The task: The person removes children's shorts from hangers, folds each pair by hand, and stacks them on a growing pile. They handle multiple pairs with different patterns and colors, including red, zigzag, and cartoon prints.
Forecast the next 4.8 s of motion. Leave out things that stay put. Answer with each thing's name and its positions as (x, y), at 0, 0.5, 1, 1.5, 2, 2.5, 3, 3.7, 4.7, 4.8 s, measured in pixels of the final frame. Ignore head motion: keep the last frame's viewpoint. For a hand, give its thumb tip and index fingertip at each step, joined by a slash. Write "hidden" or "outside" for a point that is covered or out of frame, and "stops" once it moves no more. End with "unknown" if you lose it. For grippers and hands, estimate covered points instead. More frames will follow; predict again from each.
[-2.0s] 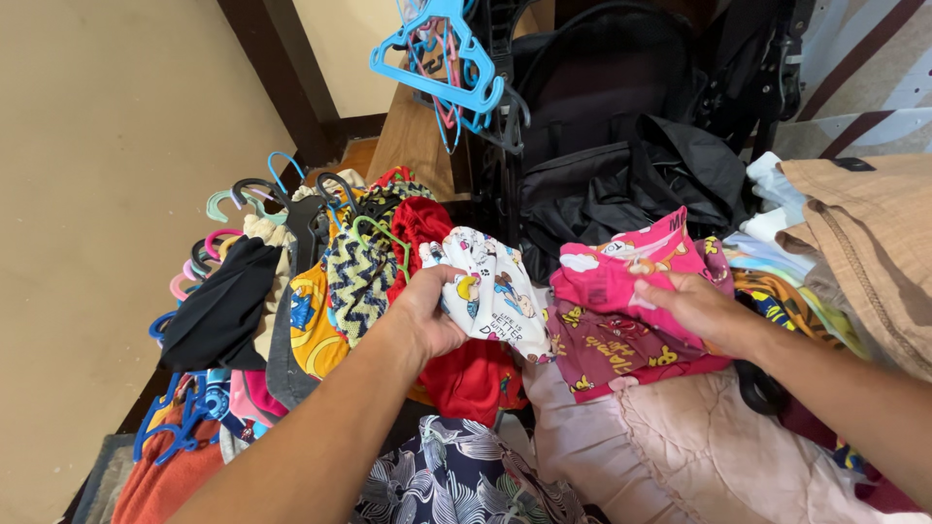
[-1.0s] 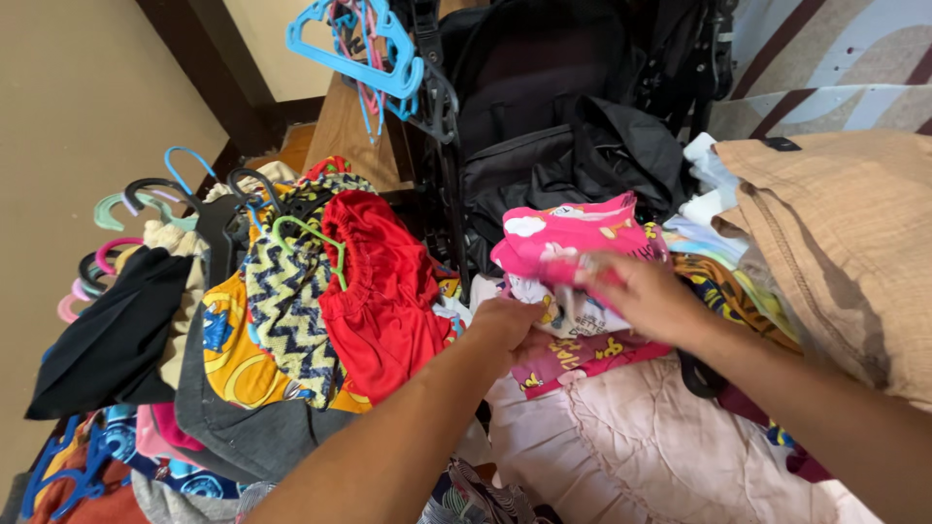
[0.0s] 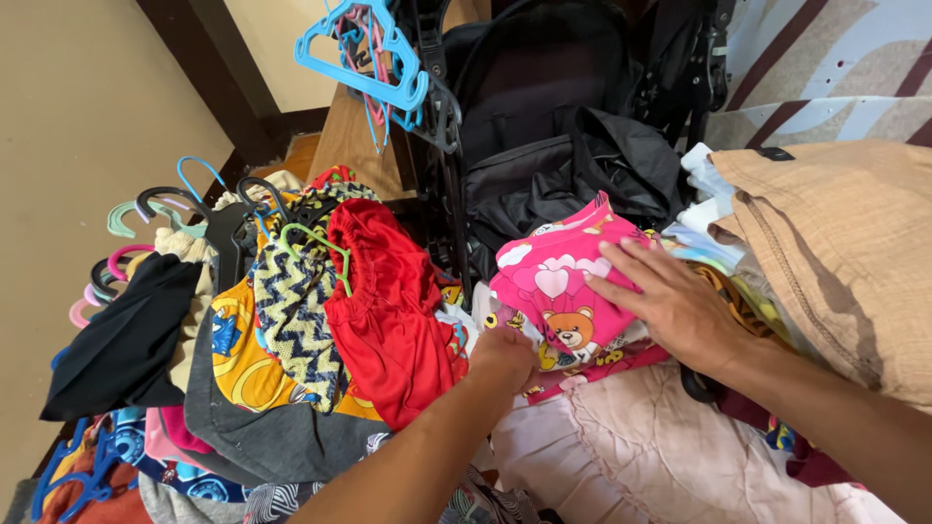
pink teddy-bear shirt: (574, 285) (570, 290) (513, 358) stops
red shorts: (387, 306) (387, 306) (387, 306) (380, 334) (341, 360) (301, 309) (312, 308) (291, 336) (269, 351) (272, 356)
lime green hanger: (329, 250) (329, 250) (329, 250) (323, 277) (365, 202) (238, 138) (273, 170) (285, 208) (332, 201) (367, 197)
left hand: (531, 343)/(535, 343) (524, 329)/(527, 335) (318, 321)/(304, 285) (385, 365)/(367, 319) (349, 286)/(336, 245) (317, 272)/(313, 228) (255, 284)/(249, 280) (229, 285)/(221, 256) (224, 236)/(242, 228) (217, 242)/(230, 232)
right hand: (655, 307)/(589, 276) (603, 357)/(596, 334) (473, 313)/(460, 299) (408, 316)/(394, 298) (391, 239)/(382, 267) (348, 183)/(335, 189) (440, 123)/(417, 128) (401, 204)/(398, 196) (460, 126)/(432, 156) (493, 84)/(454, 135)

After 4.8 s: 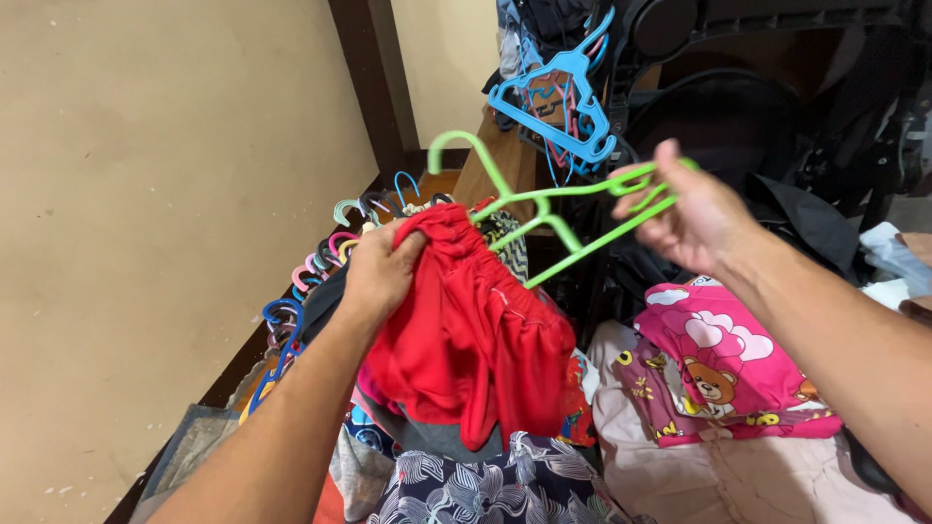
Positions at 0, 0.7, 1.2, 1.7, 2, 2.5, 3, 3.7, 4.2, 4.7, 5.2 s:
red shorts: (466, 327) (475, 314) (473, 315) (480, 307) (494, 313) (538, 316) (482, 272) (503, 264) (499, 312) (445, 282) (485, 306)
lime green hanger: (546, 218) (623, 83) (569, 85) (567, 105) stops
left hand: (421, 234)/(427, 229) (429, 200)/(447, 199) (427, 197)/(448, 196) (458, 185)/(476, 174) (468, 185)/(472, 184) (451, 206)/(491, 208) (431, 195)/(478, 201) (457, 210)/(494, 227) (412, 281)/(420, 254) (419, 198)/(456, 210) (436, 207)/(471, 227)
right hand: (675, 142)/(626, 179) (690, 83)/(683, 69) (634, 84)/(636, 73) (525, 265)/(520, 228) (524, 221)/(516, 203) (542, 268)/(535, 244) (538, 226)/(496, 228) (573, 202)/(554, 198) (566, 307)/(552, 312) (467, 327)/(441, 320) (559, 217)/(548, 217)

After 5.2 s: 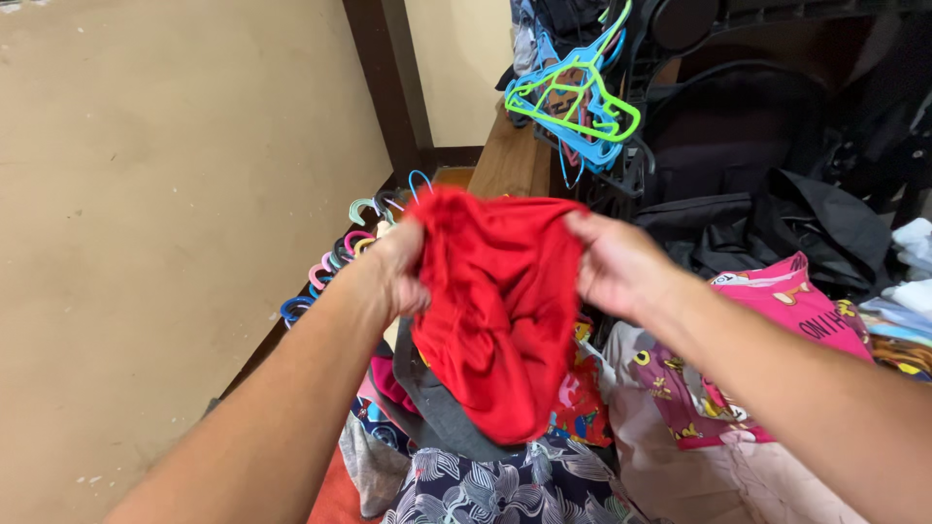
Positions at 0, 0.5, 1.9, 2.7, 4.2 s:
red shorts: (498, 306) (534, 310) (524, 327) (547, 295) (587, 300)
left hand: (446, 207)/(482, 225) (475, 240)/(507, 258) (542, 189)/(539, 210) (492, 204)/(476, 194) (610, 165)/(596, 209)
right hand: (571, 214)/(559, 215) (595, 181)/(575, 188) (524, 230)/(516, 213) (645, 187)/(626, 198) (622, 204)/(589, 197)

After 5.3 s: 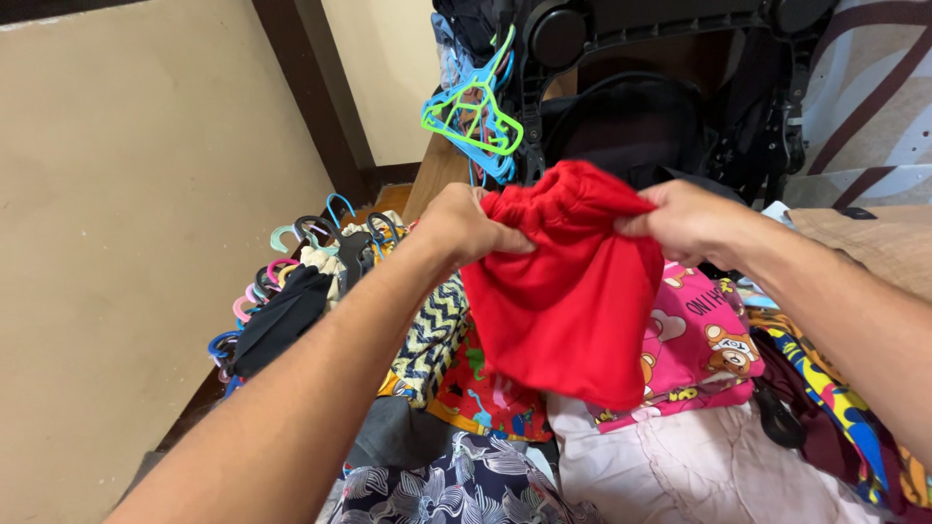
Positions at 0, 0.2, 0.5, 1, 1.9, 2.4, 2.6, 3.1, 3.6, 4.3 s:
pink teddy-bear shirt: (696, 332) (696, 332) (696, 332) (696, 332) (696, 332) (696, 332) (696, 332) (696, 332) (639, 295) (673, 273)
red shorts: (565, 284) (585, 226) (667, 214) (675, 292) (655, 308) (651, 296) (635, 276) (552, 241) (516, 314) (516, 326)
left hand: (522, 249)/(509, 221) (545, 179)/(534, 171) (619, 278)/(625, 251) (618, 271)/(567, 254) (616, 361)/(598, 307) (595, 323)/(572, 311) (578, 267)/(622, 316) (523, 226)/(527, 218) (494, 283)/(497, 280) (498, 293)/(501, 289)
right hand: (617, 226)/(602, 220) (661, 176)/(639, 146) (743, 210)/(716, 199) (743, 278)/(749, 269) (635, 314)/(633, 265) (641, 331)/(625, 304) (651, 288)/(633, 270) (651, 351)/(636, 290) (643, 330)/(634, 316) (711, 274)/(690, 276)

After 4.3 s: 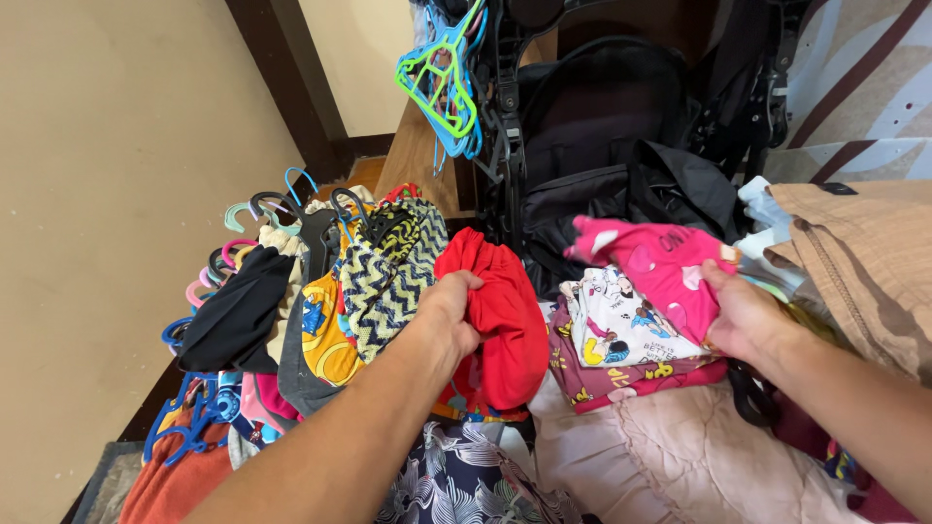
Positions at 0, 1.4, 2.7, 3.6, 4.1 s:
white cartoon-print shorts: (623, 323) (645, 245) (613, 360) (634, 371) (634, 371)
pink teddy-bear shirt: (667, 265) (658, 170) (642, 276) (611, 306) (611, 306)
red shorts: (498, 317) (548, 291) (605, 381) stops
yellow and navy zigzag shorts: (387, 269) (387, 269) (387, 269) (367, 291) (370, 284)
left hand: (479, 281)/(482, 276) (529, 247)/(561, 247) (513, 298)/(516, 284) (355, 310)/(338, 281) (426, 314)/(406, 289)
right hand: (703, 261)/(681, 262) (663, 223)/(640, 219) (636, 342)/(632, 323) (501, 295)/(480, 269) (447, 331)/(427, 284)

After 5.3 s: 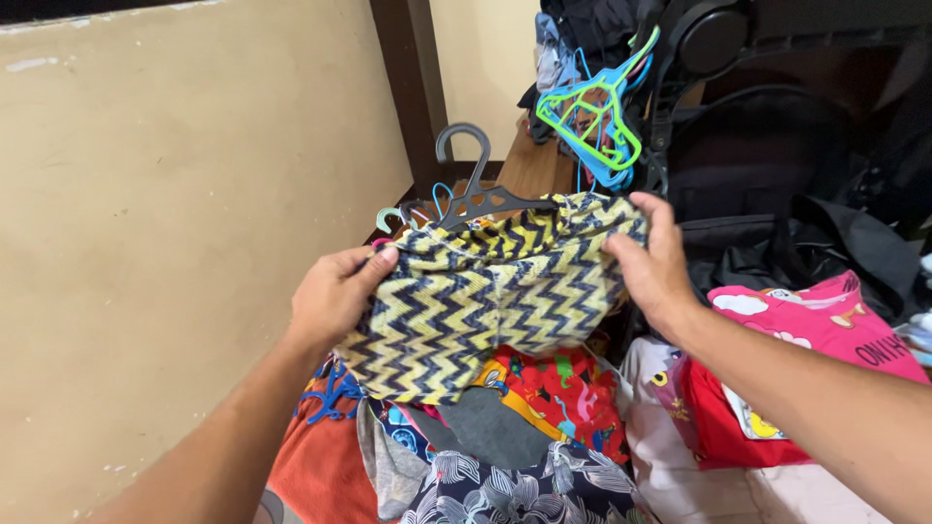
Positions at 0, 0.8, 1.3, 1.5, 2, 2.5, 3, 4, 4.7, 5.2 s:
yellow and navy zigzag shorts: (488, 298) (474, 299) (484, 303) (463, 319) (467, 291) (478, 288) (500, 292) (528, 306) (541, 293) (517, 294)
dark gray hanger: (488, 207) (473, 199) (507, 191) (508, 201) (589, 176) (615, 132) (584, 100) (617, 99) (588, 112) (588, 112)
left hand: (392, 255)/(391, 258) (444, 226)/(432, 234) (434, 205)/(425, 231) (438, 215)/(429, 236) (329, 194)/(353, 214) (373, 214)/(388, 219) (451, 184)/(475, 194) (511, 207)/(511, 202) (484, 176)/(485, 165) (449, 221)/(459, 206)
right hand: (609, 240)/(635, 199) (638, 217)/(622, 217) (599, 260)/(572, 232) (632, 182)/(596, 192) (807, 109)/(741, 152) (828, 99)/(754, 129) (726, 123)/(680, 141) (680, 87)/(650, 104) (583, 174)/(580, 204) (609, 227)/(589, 200)

